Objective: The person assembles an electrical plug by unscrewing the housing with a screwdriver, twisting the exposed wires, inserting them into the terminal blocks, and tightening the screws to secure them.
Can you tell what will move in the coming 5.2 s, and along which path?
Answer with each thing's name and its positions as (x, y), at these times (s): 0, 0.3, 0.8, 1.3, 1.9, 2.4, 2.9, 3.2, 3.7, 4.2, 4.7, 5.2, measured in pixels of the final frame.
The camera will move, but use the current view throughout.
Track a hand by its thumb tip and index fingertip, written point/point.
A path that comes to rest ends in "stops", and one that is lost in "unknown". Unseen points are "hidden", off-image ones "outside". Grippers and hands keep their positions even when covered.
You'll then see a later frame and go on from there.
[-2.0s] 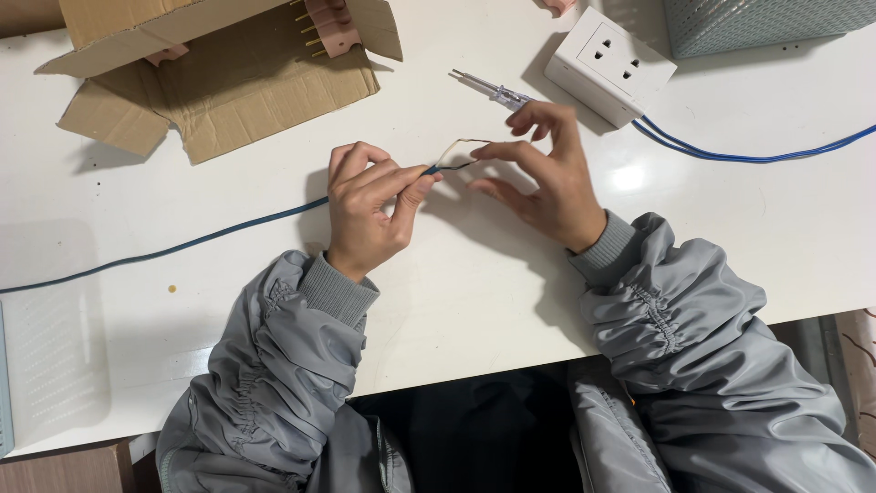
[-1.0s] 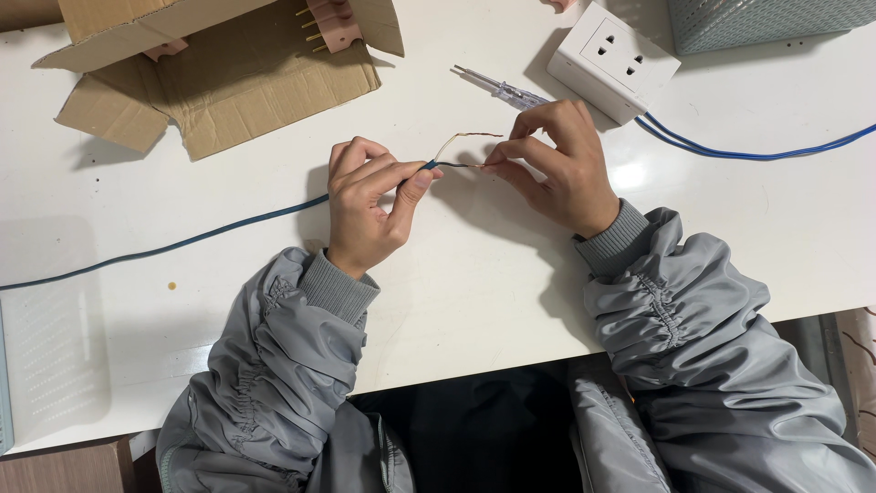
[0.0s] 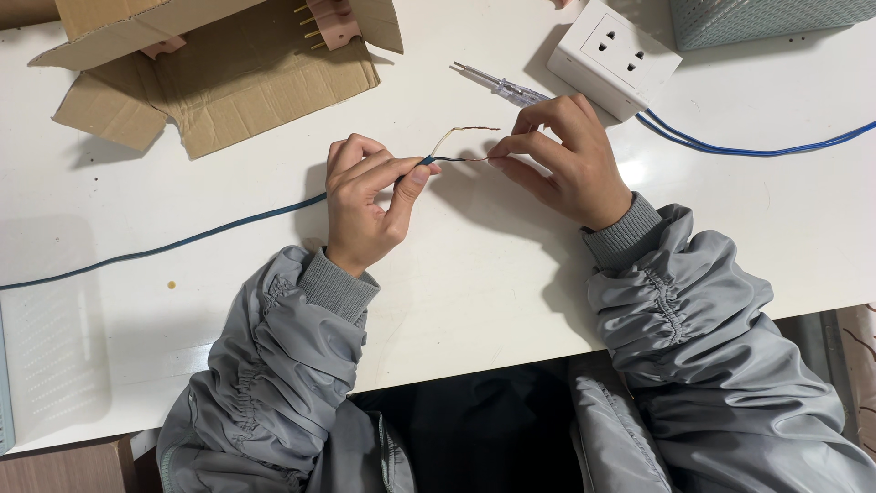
left hand: (423, 170)/(434, 172) (433, 172)/(431, 168) (458, 175)/(455, 171) (454, 173)/(451, 169) (453, 172)/(454, 169) (458, 175)/(458, 173) (461, 179)/(463, 176) (457, 175)/(461, 176) (457, 175)/(460, 176) (455, 172)/(463, 175) (460, 169)/(461, 173) (467, 179)/(458, 176)
right hand: (494, 151)/(498, 149) (491, 154)/(501, 150) (488, 167)/(491, 155) (489, 165)/(495, 163) (488, 164)/(492, 164) (488, 175)/(492, 161) (487, 166)/(489, 165) (482, 166)/(487, 163) stops

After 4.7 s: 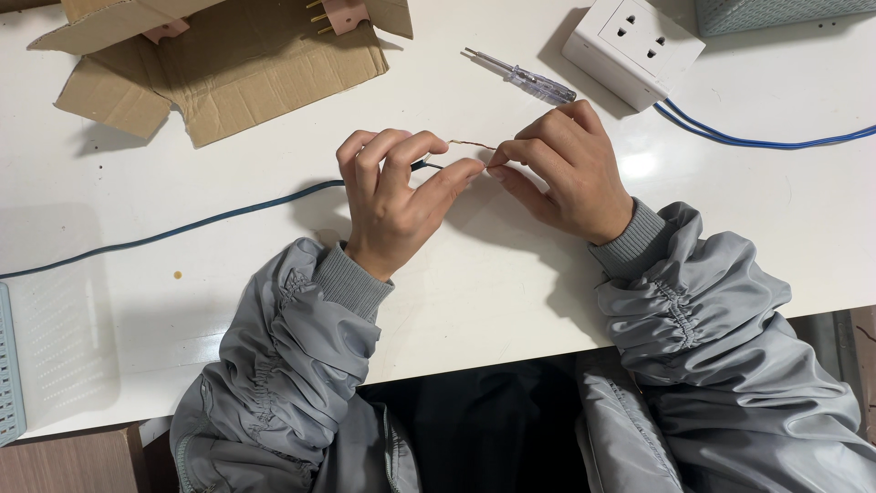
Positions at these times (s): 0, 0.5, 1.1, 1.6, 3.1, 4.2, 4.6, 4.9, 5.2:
left hand: (471, 160)/(472, 164) (478, 170)/(468, 166) (482, 173)/(467, 168) (478, 160)/(472, 165) (475, 167)/(469, 168) (474, 168)/(469, 175) (472, 170)/(465, 176) (478, 181)/(471, 147) (455, 168)/(468, 133)
right hand: (493, 160)/(495, 157) (490, 162)/(494, 158) (488, 165)/(492, 161) (488, 165)/(496, 162) (495, 159)/(506, 155) (484, 170)/(499, 160) (488, 165)/(501, 159) (496, 157)/(508, 153) (500, 144)/(505, 145)

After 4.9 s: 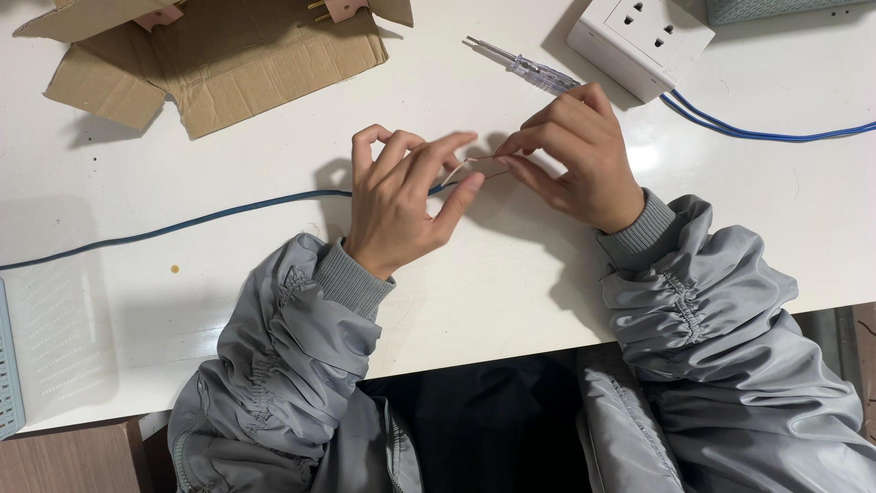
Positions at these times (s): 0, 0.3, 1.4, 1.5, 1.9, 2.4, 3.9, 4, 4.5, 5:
dark blue cable with stripped wire ends: (239, 210) (240, 207) (237, 206) (235, 203) (226, 199) (218, 202) (208, 207) stops
clear-handled tester screwdriver: (526, 68) (526, 68) (526, 68) (526, 68) (526, 68) (526, 68) (498, 99) (493, 121) (507, 144) (492, 159)
pink two-pin plug: hidden hidden hidden hidden outside outside (415, 131) (411, 134) (410, 127) (406, 116)
left hand: (479, 174)/(472, 139) (456, 162)/(469, 125) (446, 157)/(450, 124) (446, 149)/(448, 115) (445, 141)/(427, 96) (469, 168)/(452, 118) (422, 149)/(423, 83) (413, 131)/(435, 96) (389, 122)/(420, 93) (382, 112)/(408, 107)
right hand: (497, 150)/(509, 146) (502, 136)/(507, 137) (497, 146)/(502, 143) (499, 142)/(506, 137) (541, 91)/(543, 85) outside (521, 119)/(520, 96) (510, 136)/(508, 114) (522, 161)/(531, 141) (505, 172)/(508, 156)

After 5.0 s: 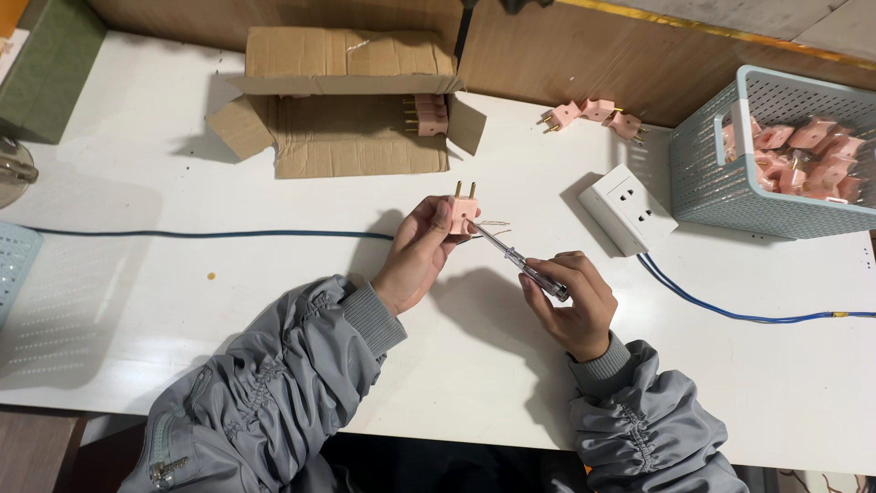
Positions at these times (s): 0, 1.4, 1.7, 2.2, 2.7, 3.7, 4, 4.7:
clear-handled tester screwdriver: (520, 262) (521, 257) (520, 254) (539, 272) (553, 276) (551, 266) (557, 261) (561, 251)
pink two-pin plug: (464, 214) (468, 215) (462, 214) (485, 234) (493, 248) stops
left hand: (444, 205)/(461, 207) (446, 206)/(442, 220) (443, 212)/(434, 225) (468, 229)/(459, 240) (480, 244)/(488, 236) (475, 240)/(484, 233) (473, 238)/(481, 233) (473, 244)/(477, 237)
right hand: (526, 275)/(532, 263) (528, 270)/(531, 258) (529, 270)/(529, 254) (541, 287)/(562, 272) (550, 290)/(581, 262) (550, 291)/(570, 264) (564, 280)/(576, 257) (573, 265)/(588, 239)

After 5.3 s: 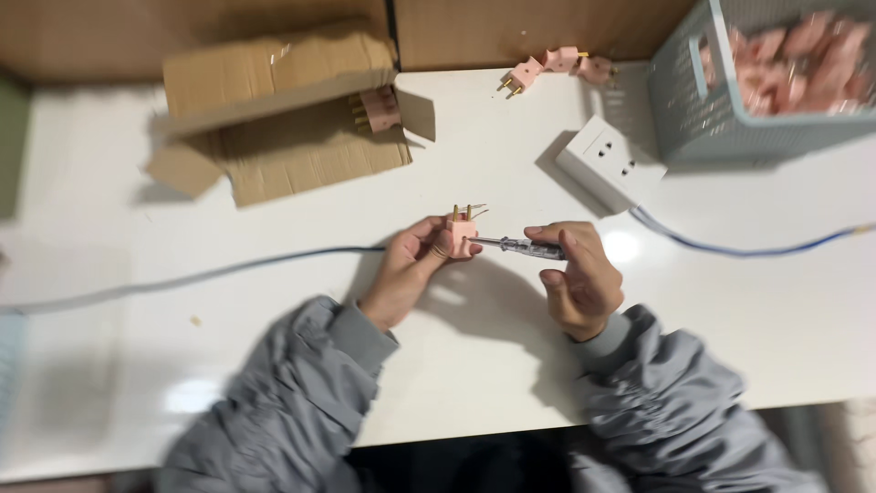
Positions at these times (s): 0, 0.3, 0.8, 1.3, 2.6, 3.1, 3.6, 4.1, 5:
clear-handled tester screwdriver: (520, 246) (510, 251) (519, 180) (501, 180) (501, 180) (511, 179) (518, 245) (507, 255) (528, 260)
pink two-pin plug: (461, 236) (453, 241) (454, 241) (464, 253) (466, 262) (444, 231) (440, 221) (447, 224) (470, 247)
left hand: (448, 230)/(466, 221) (441, 234)/(462, 227) (448, 239)/(456, 211) (469, 259)/(469, 230) (476, 269)/(464, 243) (447, 241)/(441, 211) (434, 232)/(430, 202) (444, 232)/(445, 208) (470, 248)/(477, 237)
right hand: (547, 269)/(562, 228) (559, 269)/(547, 235) (534, 191)/(539, 179) (476, 284)/(477, 227) (469, 282)/(468, 230) (528, 193)/(535, 181) (540, 269)/(555, 258) (534, 274)/(537, 272) (559, 291)/(566, 256)

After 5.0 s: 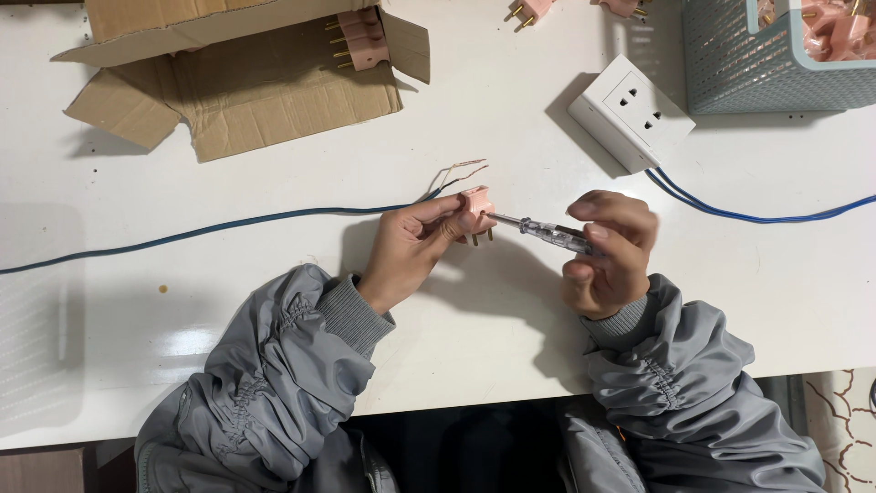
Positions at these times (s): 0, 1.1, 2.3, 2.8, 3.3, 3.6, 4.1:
clear-handled tester screwdriver: (543, 231) (543, 216) (572, 145) (583, 141) (587, 137) (576, 150) (608, 137)
pink two-pin plug: (475, 212) (477, 205) (520, 177) (528, 170) (530, 165) (523, 184) (520, 185)
left hand: (475, 214)/(482, 201) (472, 213)/(478, 184) (519, 177)/(511, 153) (498, 182)/(501, 153) (488, 180)/(500, 150) (520, 172)/(543, 176) (517, 199)/(515, 174)
right hand: (576, 269)/(588, 229) (585, 231)/(597, 196) (522, 197)/(536, 157) (526, 189)/(543, 149) (528, 184)/(549, 143) (521, 200)/(537, 155) (558, 168)/(565, 133)

